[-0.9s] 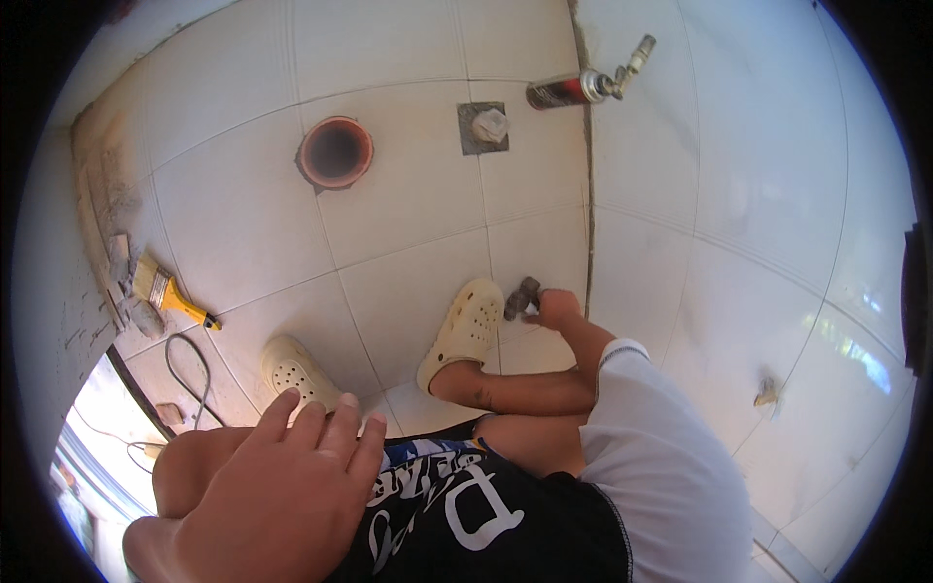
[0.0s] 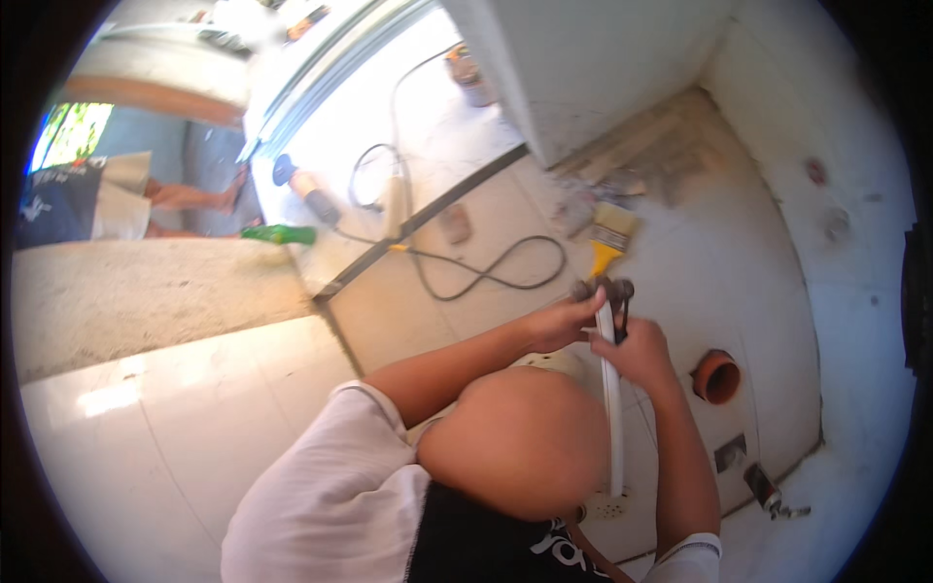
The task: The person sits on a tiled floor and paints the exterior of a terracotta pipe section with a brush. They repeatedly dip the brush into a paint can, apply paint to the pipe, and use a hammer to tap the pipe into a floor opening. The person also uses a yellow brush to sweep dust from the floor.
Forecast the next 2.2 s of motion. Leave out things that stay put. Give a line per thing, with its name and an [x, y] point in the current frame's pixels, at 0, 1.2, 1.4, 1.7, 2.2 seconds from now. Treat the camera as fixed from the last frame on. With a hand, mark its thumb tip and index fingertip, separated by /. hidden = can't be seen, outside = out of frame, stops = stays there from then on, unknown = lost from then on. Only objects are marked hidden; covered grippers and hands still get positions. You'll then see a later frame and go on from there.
hammer and white pipe bundle: [608, 343] [450, 223] [430, 186] [439, 162] [466, 126]
small dark blue lighter: hidden [668, 421] [654, 420] [640, 420] [708, 412]
left hand: [602, 303]/[617, 318] [464, 176]/[460, 175] [433, 142]/[424, 144] [447, 110]/[424, 108] [471, 216]/[481, 213]
right hand: [592, 341]/[611, 338] [659, 414]/[661, 417] [646, 412]/[647, 416] [631, 410]/[631, 417] [698, 403]/[698, 393]

